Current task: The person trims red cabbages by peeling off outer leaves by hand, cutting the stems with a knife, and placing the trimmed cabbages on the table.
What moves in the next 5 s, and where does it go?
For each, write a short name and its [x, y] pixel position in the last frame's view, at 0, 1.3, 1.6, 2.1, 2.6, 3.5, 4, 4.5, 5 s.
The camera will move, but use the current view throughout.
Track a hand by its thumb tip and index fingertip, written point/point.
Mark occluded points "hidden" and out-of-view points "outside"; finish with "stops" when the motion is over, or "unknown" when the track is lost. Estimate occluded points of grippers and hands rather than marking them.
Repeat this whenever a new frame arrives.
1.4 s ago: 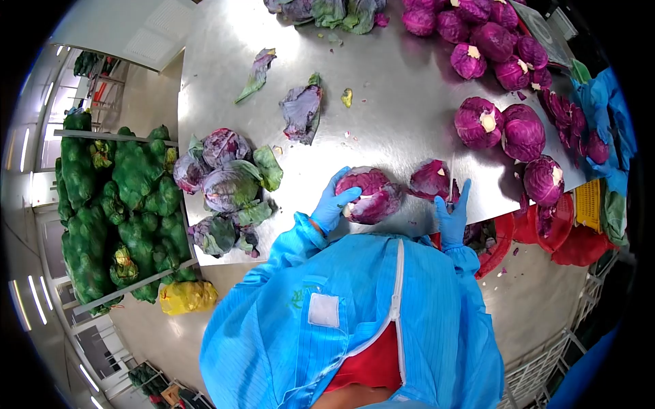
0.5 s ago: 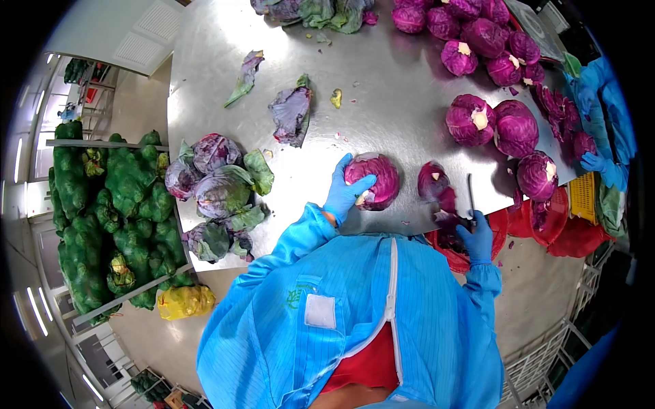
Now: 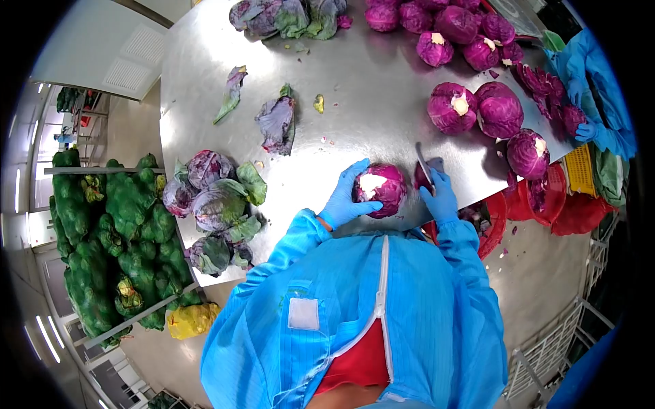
small red cabbage: [380, 190] [391, 193] [390, 193] [389, 192] [382, 192] [373, 136] [407, 88] [404, 100] [378, 95]
curved knife: [424, 167] [412, 178] [412, 178] [413, 177] [430, 180] [455, 194] [449, 186] stops
left hand: [379, 208]/[363, 162] [394, 217]/[379, 169] [392, 217]/[378, 169] [391, 216]/[376, 167] [381, 213]/[364, 157] [361, 127]/[366, 126] [419, 94]/[388, 64] [401, 106]/[400, 59] [381, 112]/[371, 62]
right hand: [422, 190]/[432, 168] [408, 214]/[417, 197] [410, 214]/[417, 198] [412, 209]/[417, 198] [428, 207]/[433, 195] [447, 214]/[451, 209] [443, 206]/[445, 202] stops

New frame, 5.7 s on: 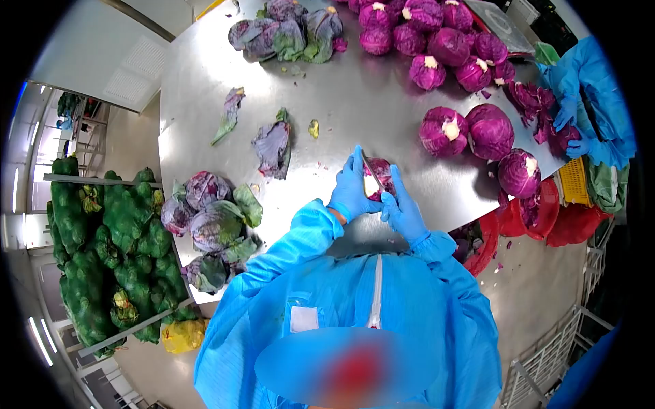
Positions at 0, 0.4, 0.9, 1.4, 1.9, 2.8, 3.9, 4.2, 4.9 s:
small red cabbage: [376, 180] [375, 195] [376, 196] [374, 197] [370, 200] [378, 207] [356, 205] [363, 204] [378, 197]
curved knife: [372, 174] [372, 191] [373, 185] [376, 183] [422, 166] [392, 184] [466, 227] [416, 193] [451, 217]
left hand: [383, 208]/[356, 148] [383, 226]/[358, 166] [379, 224]/[358, 166] [379, 225]/[357, 166] [374, 230]/[356, 173] [379, 234]/[363, 179] [355, 222]/[341, 179] [363, 215]/[346, 174] [388, 203]/[367, 167]
right hand: [383, 195]/[395, 168] [383, 210]/[394, 183] [380, 205]/[392, 180] [386, 204]/[389, 182] [426, 186]/[425, 172] [391, 213]/[396, 192] [461, 246]/[478, 233] [409, 220]/[416, 195] [442, 254]/[441, 247]

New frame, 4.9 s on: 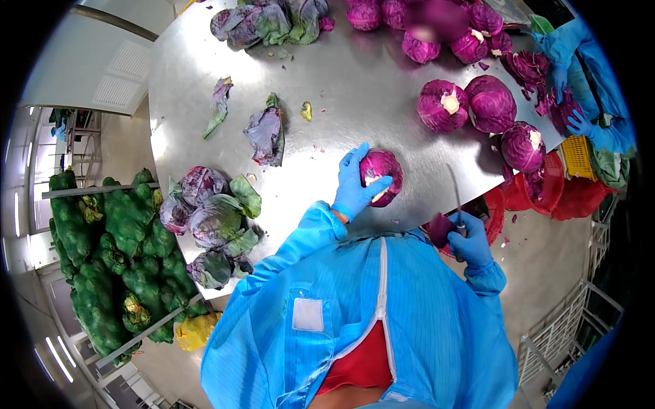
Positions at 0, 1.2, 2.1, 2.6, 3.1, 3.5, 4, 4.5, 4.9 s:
small red cabbage: [379, 178] [366, 191] [357, 190] [348, 171] [393, 92] [388, 96] stops
curved knife: [456, 195] [412, 153] [372, 158] [443, 179] [469, 192] [465, 164] [383, 171] [261, 117] [255, 142]
red cabbage with greenish outer leaves: [216, 221] [216, 221] [216, 221] [216, 221] [216, 221] [216, 221] [219, 216] [264, 188] [274, 210]
left hand: [389, 184]/[364, 147] [359, 212]/[367, 162] [356, 215]/[346, 163] [338, 175]/[325, 148] [381, 71]/[366, 86] [362, 116]/[344, 107] [204, 223]/[185, 232] [266, 212]/[224, 191] [248, 248]/[202, 237]
right hand: [449, 235]/[447, 227] [417, 181]/[419, 173] [381, 190]/[384, 174] [444, 207]/[448, 196] [466, 190]/[470, 181] [458, 189]/[459, 182] [383, 187]/[382, 179] [277, 149]/[265, 119] [276, 154]/[258, 133]

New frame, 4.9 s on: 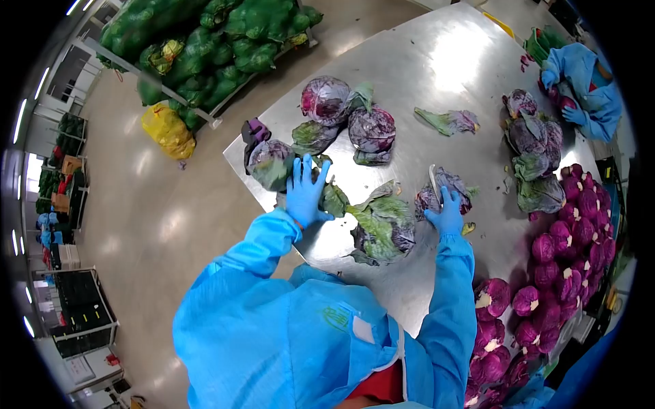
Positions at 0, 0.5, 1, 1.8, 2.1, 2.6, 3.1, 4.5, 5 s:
curved knife: [436, 187] [439, 207] [456, 302] hidden hidden [421, 335] [427, 226] hidden [436, 317]
red cabbage with greenish outer leaves: [385, 229] [385, 229] [385, 229] [385, 229] [385, 229] [385, 229] [391, 247] [411, 302] [415, 310]
large grey-purple cabbage leaf: [443, 196] [445, 223] [435, 303] hidden hidden hidden hidden hidden hidden
bunch of loose green cabbage leaves: [325, 194] [345, 153] [425, 207] hidden hidden hidden hidden hidden hidden
left hand: [330, 219]/[328, 161] [345, 169]/[340, 143] [419, 243]/[439, 209] [411, 384]/[434, 373] [390, 393]/[410, 386] [369, 210]/[356, 185] [391, 274]/[405, 213] [414, 320]/[437, 298] [428, 329]/[432, 323]
right hand: [428, 213]/[445, 188] [436, 234]/[443, 223] [430, 313]/[443, 310] [389, 394]/[396, 399] [428, 391]/[436, 391] [406, 340]/[417, 328] [403, 252]/[420, 231] [412, 395]/[425, 405] [410, 332]/[430, 329]

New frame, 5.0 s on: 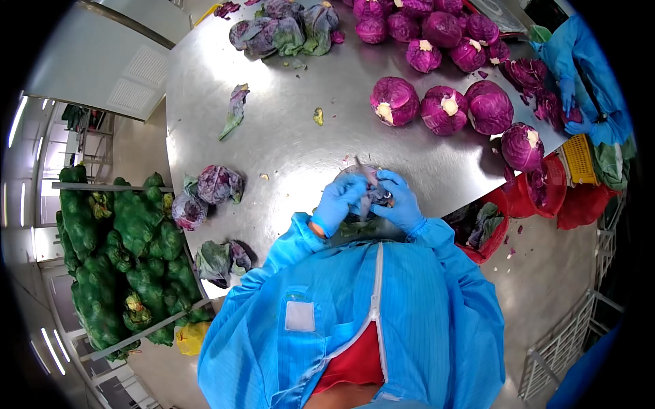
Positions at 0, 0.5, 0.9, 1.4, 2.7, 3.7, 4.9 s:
curved knife: [364, 176] [433, 174] [437, 174] hidden [390, 211] [381, 196] hidden
red cabbage with greenish outer leaves: [360, 194] [372, 199] [373, 199] [359, 201] [365, 198] [364, 198] [333, 198]
grey-green outer cabbage leaf: hidden [399, 193] [404, 198] [452, 200] hidden hidden hidden
left hand: [361, 190]/[363, 183] [382, 219]/[382, 170] [387, 222]/[387, 178] [366, 220]/[358, 176] [374, 215]/[354, 167] [373, 220]/[349, 172] [334, 206]/[310, 179]
right hand: [374, 208]/[377, 185] [402, 200]/[402, 189] [410, 194]/[415, 195] [460, 195]/[464, 196] [390, 218]/[396, 214] [384, 211]/[389, 192] [454, 230]/[468, 219]

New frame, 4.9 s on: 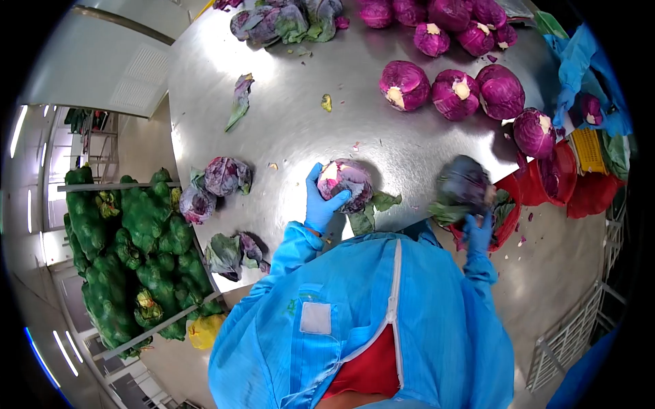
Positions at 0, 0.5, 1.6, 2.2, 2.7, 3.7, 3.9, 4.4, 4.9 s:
curved knife: hidden [397, 175] hidden [390, 192] [377, 191] [375, 158] [404, 167] [397, 174] [391, 183]
red cabbage with greenish outer leaves: [345, 186] [363, 182] [328, 176] [371, 190] [372, 187] [368, 189] [367, 191] [356, 190] [368, 189]
bunch of green and purple outer leaves: [463, 190] [491, 211] hidden hidden hidden hidden hidden hidden hidden
green cabbage leaf: [368, 213] [368, 213] [402, 199] [485, 202] stops
left hand: [346, 194]/[320, 167] [377, 193]/[344, 157] [306, 175]/[301, 170] [386, 216]/[360, 166] [386, 213]/[348, 165] [382, 209]/[342, 166] [378, 211]/[341, 170] [360, 207]/[333, 164] [377, 214]/[346, 165]
right hand: [468, 218]/[482, 206] [385, 192]/[392, 171] [406, 200]/[415, 178] [391, 198]/[397, 177] [387, 208]/[393, 177] [375, 195]/[389, 163] [393, 172]/[400, 168] [479, 191]/[490, 184] [383, 199]/[389, 169]

